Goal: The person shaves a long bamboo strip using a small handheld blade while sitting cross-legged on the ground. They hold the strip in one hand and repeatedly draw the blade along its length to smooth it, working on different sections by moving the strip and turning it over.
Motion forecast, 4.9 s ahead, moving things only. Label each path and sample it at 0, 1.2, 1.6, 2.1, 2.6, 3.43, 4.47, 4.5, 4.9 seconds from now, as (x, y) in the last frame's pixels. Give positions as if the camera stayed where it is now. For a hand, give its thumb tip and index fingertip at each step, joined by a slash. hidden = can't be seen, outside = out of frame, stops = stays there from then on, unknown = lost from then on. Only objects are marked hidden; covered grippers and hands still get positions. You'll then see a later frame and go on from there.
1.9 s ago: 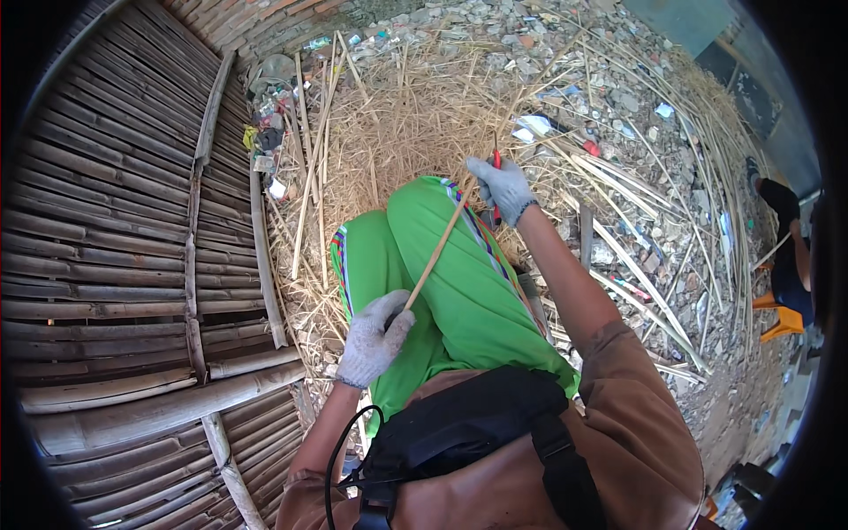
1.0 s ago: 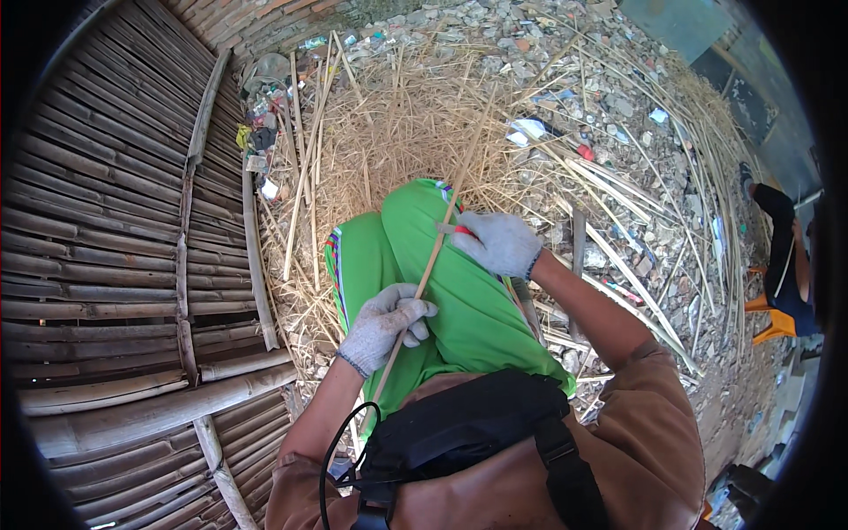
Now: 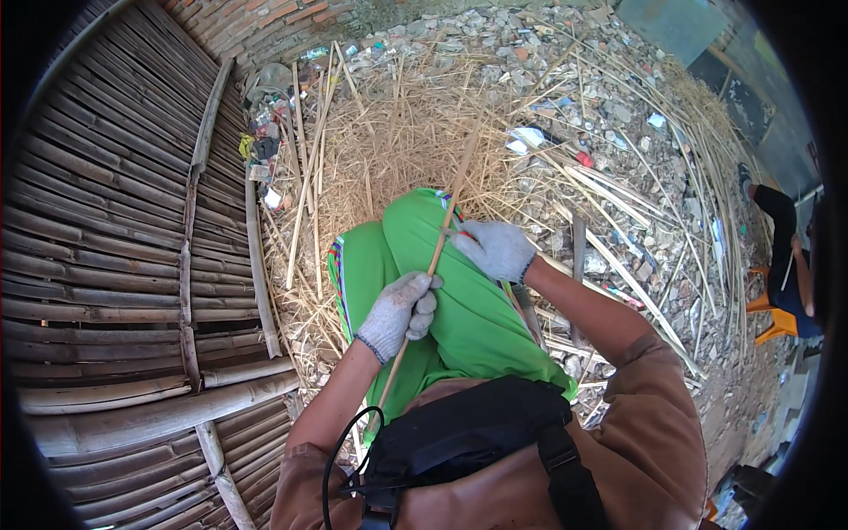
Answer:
small red-handled knife: (465, 235) (454, 238) (467, 203) (495, 175) (460, 244) (478, 196) (457, 241) (457, 241) (452, 231)
left hand: (424, 277)/(437, 288) (392, 344)/(392, 347) (359, 412)/(360, 409) (395, 362)/(400, 375) (429, 278)/(431, 292) (382, 377)/(378, 375) (420, 284)/(416, 290) (419, 287)/(414, 292) (386, 341)/(382, 341)
right hand: (451, 241)/(467, 240) (440, 242)/(463, 238) (458, 204)/(481, 217) (487, 169)/(497, 184) (446, 247)/(472, 255) (466, 194)/(488, 214) (443, 245)/(471, 257) (442, 244)/(470, 256) (437, 233)/(463, 241)

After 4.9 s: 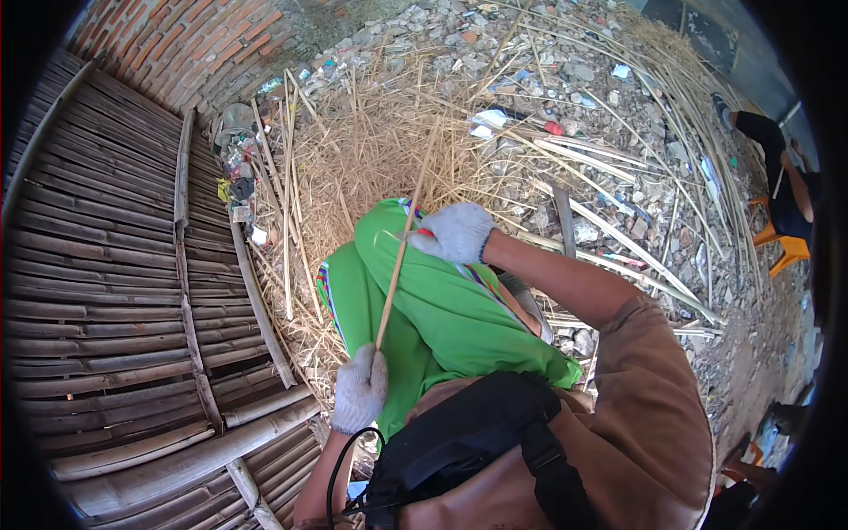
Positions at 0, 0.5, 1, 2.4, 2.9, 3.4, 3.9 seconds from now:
long thin bamboo strip: (399, 262) (416, 270) (418, 261) (421, 266) (421, 263) (426, 272) (419, 267)
small red-handled knife: (425, 233) (478, 143) (445, 226) (443, 223) (443, 238) (481, 159) (448, 223)
left hand: (378, 355)/(377, 355) (366, 422)/(369, 421) (413, 318)/(419, 328) (412, 320)/(416, 336) (418, 308)/(413, 315) (383, 407)/(382, 407) (409, 326)/(405, 333)
right hand: (409, 240)/(440, 240) (463, 139)/(482, 151) (431, 230)/(457, 238) (428, 224)/(457, 232) (431, 243)/(459, 246) (471, 162)/(492, 173) (434, 229)/(460, 236)

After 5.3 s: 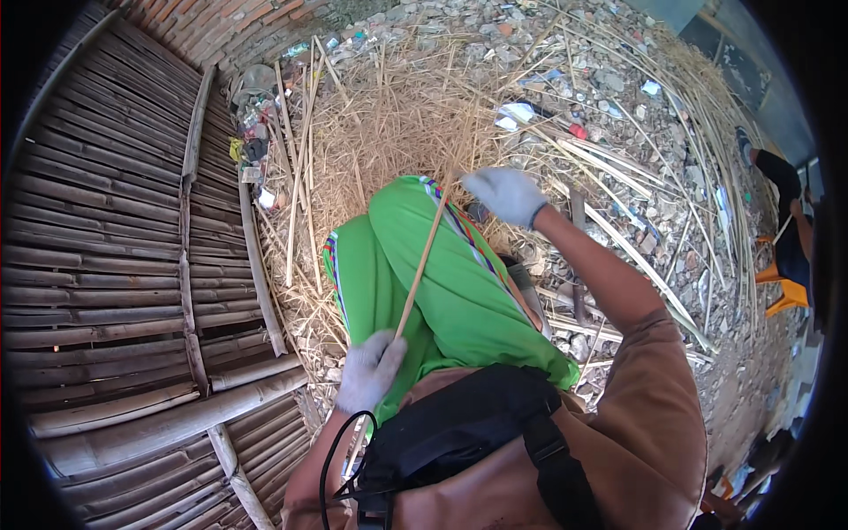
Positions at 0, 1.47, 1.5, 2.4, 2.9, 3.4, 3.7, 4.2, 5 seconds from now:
long thin bamboo strip: (425, 256) (428, 252) (429, 248) (431, 240) (431, 239) (438, 244) (430, 240) (428, 234) (433, 227)
small red-handled knife: (476, 179) (510, 135) (503, 144) (453, 235) (464, 196) (511, 115) (466, 179) (450, 222) (460, 205)
left hand: (400, 342)/(396, 352) (381, 371)/(386, 376) (386, 363)/(390, 367) (417, 289)/(415, 290) (403, 329)/(396, 331) (378, 384)/(379, 377) (393, 338)/(399, 343) (412, 284)/(418, 287) (409, 291)/(411, 296)
right hand: (466, 176)/(482, 189) (498, 134)/(512, 144) (492, 142)/(505, 153) (437, 243)/(466, 241) (447, 199)/(476, 210) (493, 117)/(509, 130) (451, 178)/(469, 189) (434, 231)/(467, 236) (439, 210)/(474, 222)

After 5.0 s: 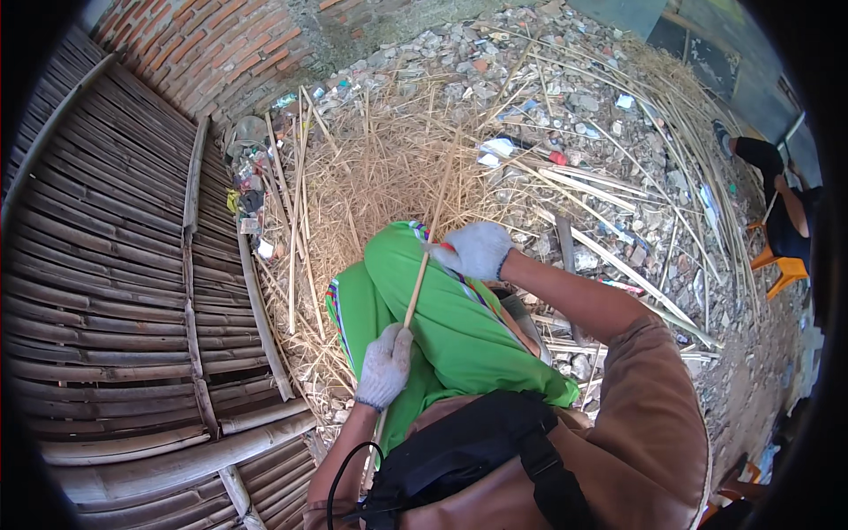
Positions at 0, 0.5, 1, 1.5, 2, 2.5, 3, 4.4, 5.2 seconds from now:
long thin bamboo strip: (423, 269) (423, 265) (424, 287) (418, 285) (413, 277) (427, 283) (418, 287) (426, 293) (410, 266)
small red-handled knife: (447, 246) (454, 211) (476, 178) (440, 270) (435, 259) (489, 154) (444, 243) (473, 188) (437, 197)
left hand: (406, 331)/(408, 336) (384, 387)/(385, 388) (388, 386)/(393, 394) (411, 311)/(415, 324) (404, 342)/(399, 349) (388, 412)/(383, 414) (413, 320)/(418, 334) (392, 407)/(384, 395) (392, 355)/(406, 348)
right hand: (427, 253)/(461, 260) (438, 213)/(467, 224) (463, 180)/(479, 184) (431, 274)/(456, 272) (418, 265)/(453, 267) (478, 157)/(495, 167) (431, 252)/(456, 257) (455, 180)/(461, 199) (408, 198)/(419, 217)

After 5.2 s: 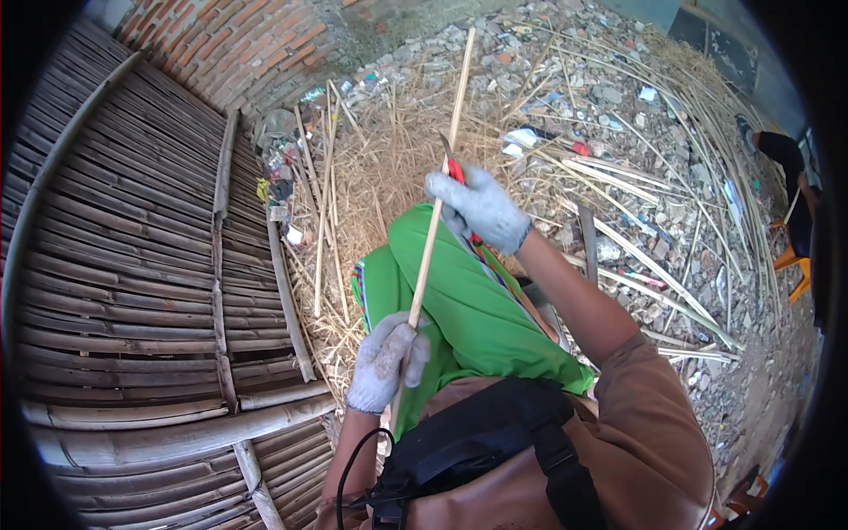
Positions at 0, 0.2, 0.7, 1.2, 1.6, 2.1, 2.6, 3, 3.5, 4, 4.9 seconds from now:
long thin bamboo strip: (431, 241) (417, 212) (374, 184) (324, 173) (348, 164) (398, 149) (451, 215) (422, 239) (438, 257) (457, 280) (443, 271)
small red-handled knife: (457, 176) (436, 160) (387, 119) (361, 216) (358, 61) outside (516, 68) (452, 164) (488, 108) (527, 129) (470, 249)
left hand: (410, 327)/(425, 323) (415, 298)/(417, 283) (395, 279)/(391, 255) (371, 296)/(385, 277) (361, 295)/(399, 287) (383, 288)/(400, 272) (412, 343)/(422, 345) (410, 304)/(423, 310) (412, 344)/(434, 355) (411, 369)/(416, 371) (436, 300)/(443, 314)
right hand: (429, 176)/(440, 196) (401, 164)/(411, 184) (331, 141)/(358, 148) (317, 240)/(338, 242) (293, 85)/(314, 114) outside (489, 51)/(481, 70) (419, 157)/(419, 175) (460, 100)/(462, 121) (507, 119)/(510, 137) (461, 261)/(485, 260)

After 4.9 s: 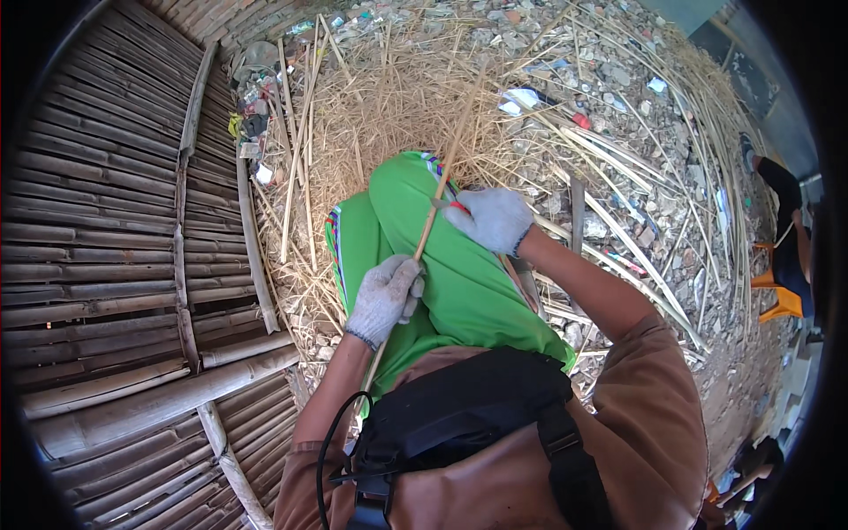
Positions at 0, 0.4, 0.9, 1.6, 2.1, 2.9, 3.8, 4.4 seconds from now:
long thin bamboo strip: (428, 228) (427, 231) (438, 226) (427, 223) (426, 232) (432, 212) (432, 216) (441, 211)
small red-handled knife: (457, 207) (460, 185) (521, 106) (453, 214) (467, 163) (464, 187) (534, 96) (463, 203)
left hand: (418, 261)/(423, 275) (389, 319)/(393, 337) (367, 368)/(369, 366) (414, 267)/(410, 268) (389, 328)/(386, 323) (408, 273)/(407, 275) (371, 350)/(370, 341) (427, 269)/(428, 273)
right hand: (447, 218)/(471, 220) (447, 191)/(475, 195) (501, 106)/(516, 120) (439, 221)/(466, 224) (452, 167)/(482, 180) (445, 193)/(467, 202) (517, 90)/(528, 110) (448, 208)/(473, 217)

